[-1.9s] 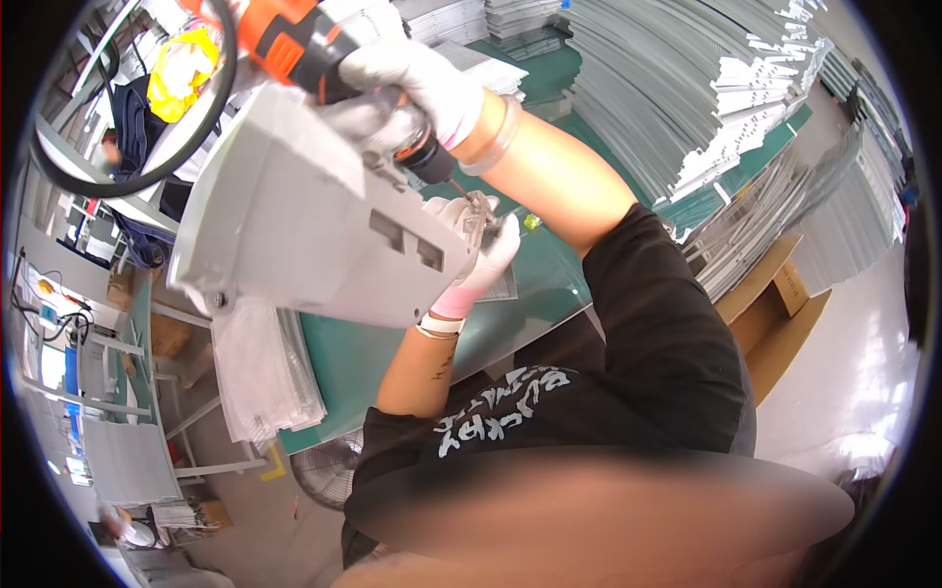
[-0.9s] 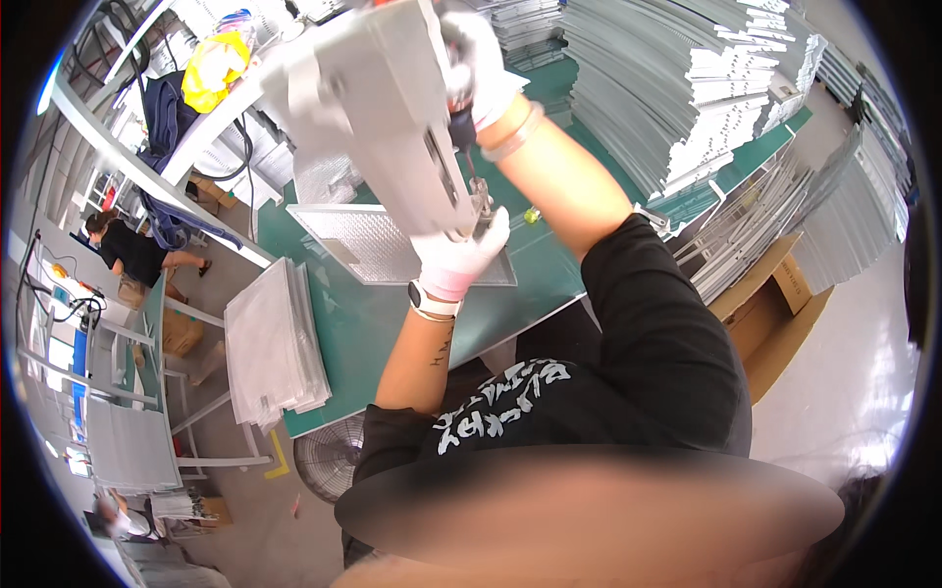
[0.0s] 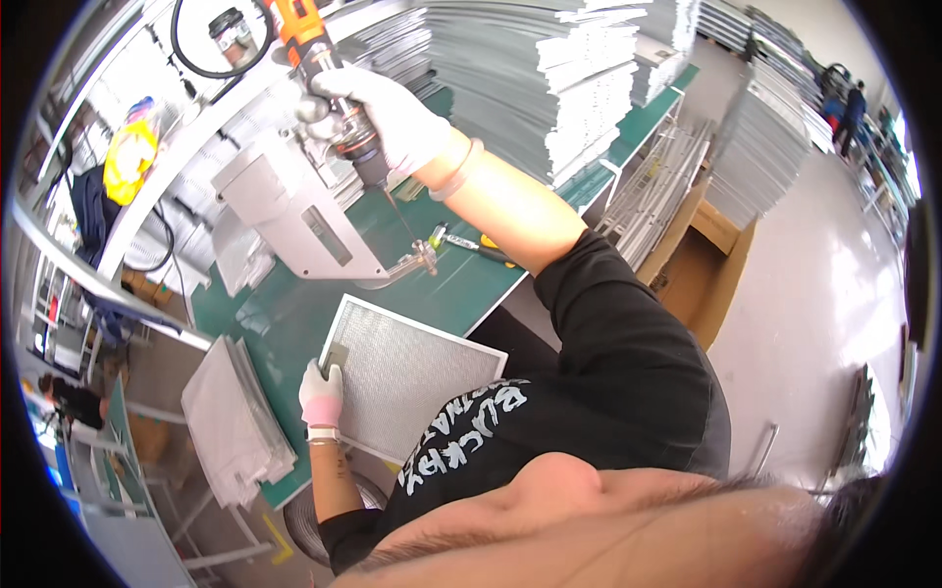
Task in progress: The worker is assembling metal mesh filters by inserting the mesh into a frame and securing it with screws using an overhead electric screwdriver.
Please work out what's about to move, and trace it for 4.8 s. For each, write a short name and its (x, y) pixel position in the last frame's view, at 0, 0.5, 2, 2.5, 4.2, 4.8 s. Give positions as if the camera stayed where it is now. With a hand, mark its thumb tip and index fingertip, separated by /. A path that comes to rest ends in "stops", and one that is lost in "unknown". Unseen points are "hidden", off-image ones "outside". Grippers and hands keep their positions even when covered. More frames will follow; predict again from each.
orange electric screwdriver with grey screw feeder: (341, 118) (354, 121) (454, 215) (400, 163) (364, 48) (364, 48)
framed metal mesh filter: (409, 379) (459, 349) (481, 362) (467, 363) hidden hidden
left hand: (331, 367)/(311, 357) (419, 334)/(403, 330) (465, 355)/(454, 332) (451, 354)/(433, 341) (267, 442)/(241, 460) (275, 460)/(255, 457)
right hand: (322, 76)/(302, 83) (315, 68)/(312, 48) (420, 238)/(378, 180) (357, 139)/(344, 123) unknown

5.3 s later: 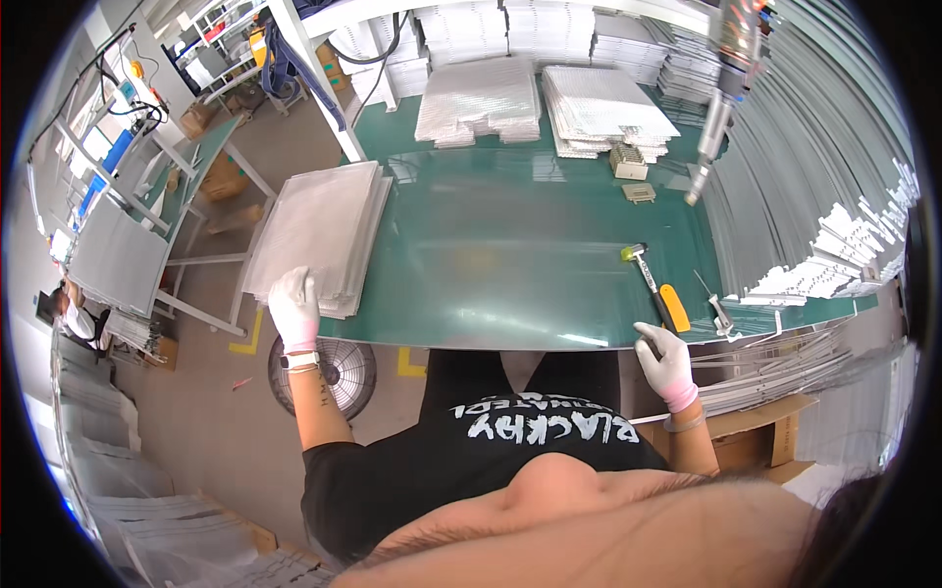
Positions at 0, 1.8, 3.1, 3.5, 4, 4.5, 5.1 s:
notched metal mesh sheet: (312, 235) (324, 202) (514, 250) (514, 251) (517, 250) (525, 245) (525, 245)
shiny notched metal mesh sheet: (603, 100) (603, 100) (603, 100) (603, 100) (603, 100) (601, 99) (634, 79)
left hand: (309, 280)/(306, 270) (237, 259)/(237, 242) (469, 302)/(439, 269) (468, 302)/(441, 268) (463, 299)/(441, 262) (471, 299)/(463, 262) (480, 294)/(470, 257)
right hand: (642, 345)/(639, 328) (432, 229)/(439, 183) (582, 303)/(585, 283) (579, 307)/(584, 288) (579, 312)/(586, 294) (589, 128)/(616, 124) (672, 110)/(698, 109)

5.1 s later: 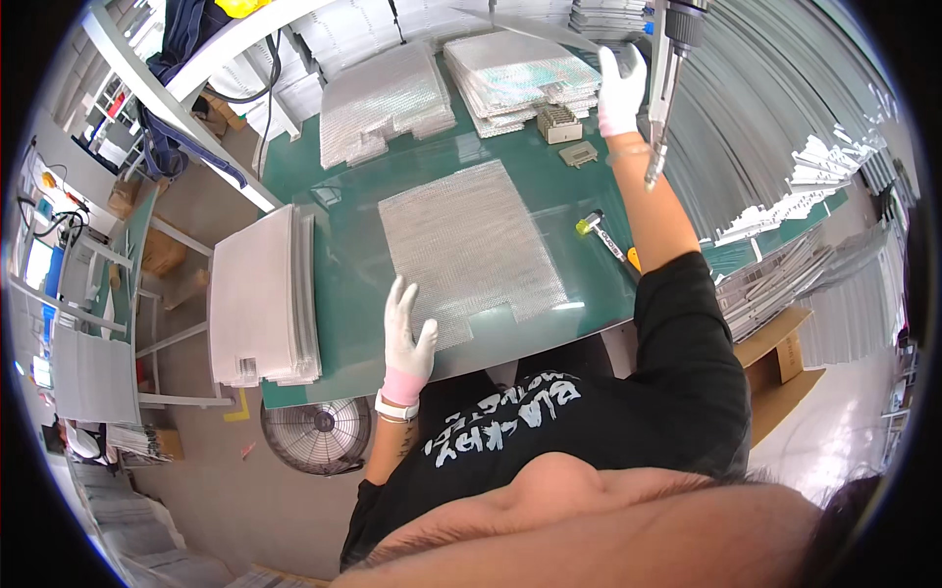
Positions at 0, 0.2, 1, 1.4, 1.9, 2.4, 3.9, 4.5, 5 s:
shiny notched metal mesh sheet: (542, 35) (511, 101) (458, 241) (461, 246) (460, 253) (471, 286) (471, 286) (486, 291) (487, 306)
small grey-green latch plate: (578, 153) (578, 153) (578, 153) (578, 153) (578, 153) (567, 162) (510, 396) (543, 393) (562, 391)
left hand: (436, 322)/(413, 287) (467, 326)/(462, 287) (442, 309)/(398, 273) (444, 310)/(405, 278) (441, 313)/(423, 269) (490, 395)/(498, 393) (489, 380)/(501, 379) (523, 344)/(524, 301) (538, 357)/(532, 318)
right hand: (593, 59)/(621, 50) (577, 181)/(612, 140) (548, 294)/(560, 240) (544, 294)/(551, 253) (553, 196)/(561, 174) (571, 160)/(577, 156) (534, 357)/(528, 365) (543, 367)/(531, 365) (561, 367)/(548, 362)

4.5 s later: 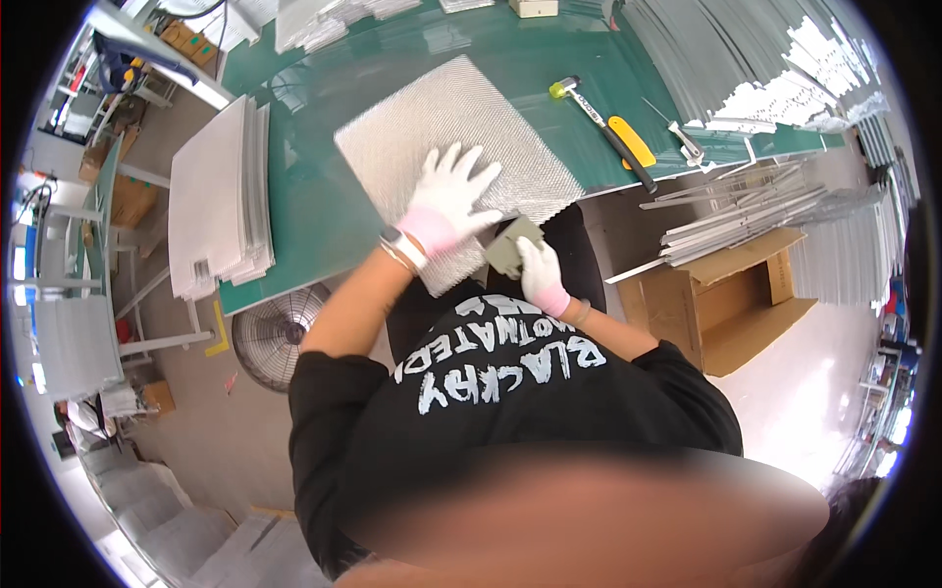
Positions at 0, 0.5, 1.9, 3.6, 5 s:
shiny notched metal mesh sheet: (453, 165) (453, 178) (477, 147) (486, 131) (459, 127)
small grey-green latch plate: (512, 245) (534, 245) (545, 209) (545, 209) (500, 210)
bendable aluminium frame strip: hidden hidden hidden (585, 238) (573, 255)
left hand: (494, 214)/(493, 166) (510, 229)/(503, 185) (487, 195)/(499, 159) (544, 249)/(561, 226) (482, 219)/(486, 182)
right hand: (517, 243)/(504, 243) (538, 245)/(522, 240) (544, 256)/(541, 241) (709, 205)/(696, 198) (543, 130)/(535, 133)

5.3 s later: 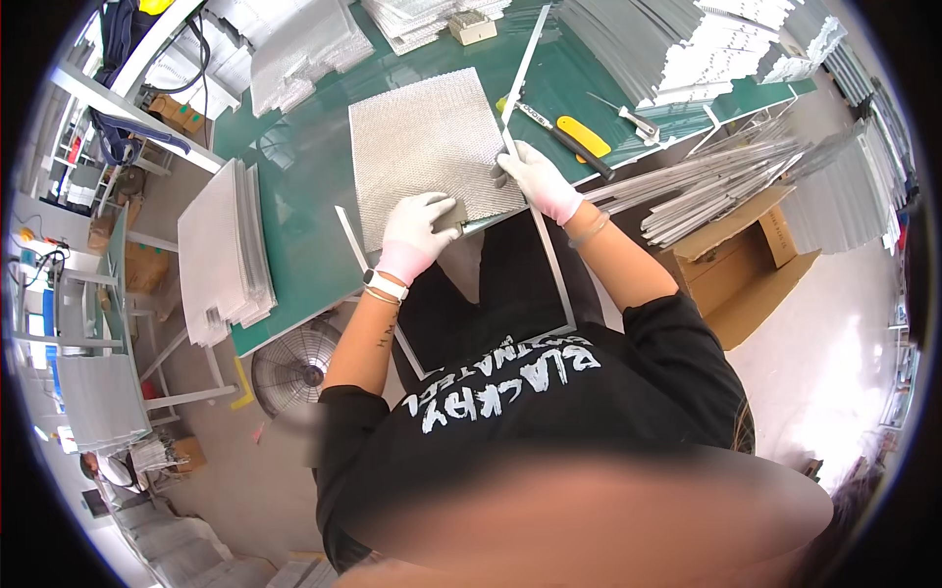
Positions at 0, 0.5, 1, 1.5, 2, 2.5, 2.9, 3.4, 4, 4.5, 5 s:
shiny notched metal mesh sheet: (427, 154) (427, 157) (374, 140) (379, 135) (379, 150) (390, 136) (399, 91) (291, 95) (275, 15) (358, 102) (373, 133)
small grey-green latch plate: (450, 216) (425, 225) (385, 199) (389, 189) (407, 195) (414, 191) (434, 196) (328, 218) (310, 105) (379, 185) (365, 189)
bendable aluminium frame strip: (551, 262) (545, 262) (517, 249) (513, 236) (534, 217) (538, 222) (560, 228) (500, 204) (481, 119) (485, 93) (487, 98)
left hand: (452, 232)/(451, 201) (492, 258)/(483, 241) (441, 153)/(452, 144) (452, 148)/(461, 142) (462, 214)/(481, 198) (341, 219)/(330, 195) (337, 243)/(309, 198) (257, 270)/(214, 243) (249, 163)/(231, 150) (313, 204)/(297, 175) (282, 187)/(269, 167)
right hand: (499, 156)/(494, 160) (492, 173)/(488, 175) (497, 199)/(488, 169) (495, 204)/(488, 174) (456, 139)/(458, 139) (493, 141)/(491, 142) (540, 140)/(520, 115) (461, 104)/(451, 96) (439, 45)/(455, 50) (471, 114)/(465, 83) (469, 82)/(461, 58)

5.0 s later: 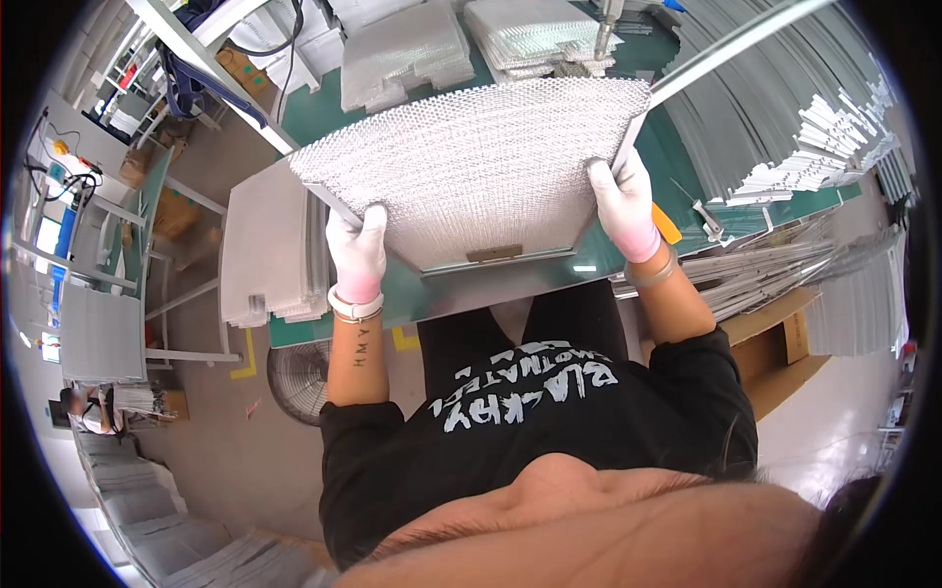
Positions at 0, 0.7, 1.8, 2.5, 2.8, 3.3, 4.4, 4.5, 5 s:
shiny notched metal mesh sheet: (478, 173) (474, 198) (528, 352) (528, 357) (516, 335) (483, 205) (499, 188) (502, 184) (491, 170)
small grey-green latch plate: (495, 253) (496, 266) hidden hidden (495, 258) (493, 245) (502, 234) (503, 231) (513, 241)
bendable aluminium frame strip: (606, 184) (607, 191) (615, 286) (634, 287) (615, 264) (597, 188) (621, 184) (619, 183) (612, 177)
left hand: (378, 205)/(366, 179) (344, 207)/(339, 183) (489, 295)/(507, 263) (570, 267)/(585, 250) (515, 257)/(524, 253) (333, 239)/(327, 228) (385, 195)/(377, 182) (381, 191)/(375, 177) (365, 167)/(357, 168)
right hand: (593, 161)/(590, 133) (600, 124)/(590, 101) (656, 365)/(654, 349) (679, 378)/(666, 338) (647, 334)/(650, 312) (599, 150)/(591, 145) (633, 143)/(631, 136) (633, 141)/(632, 137) (616, 108)/(669, 37)

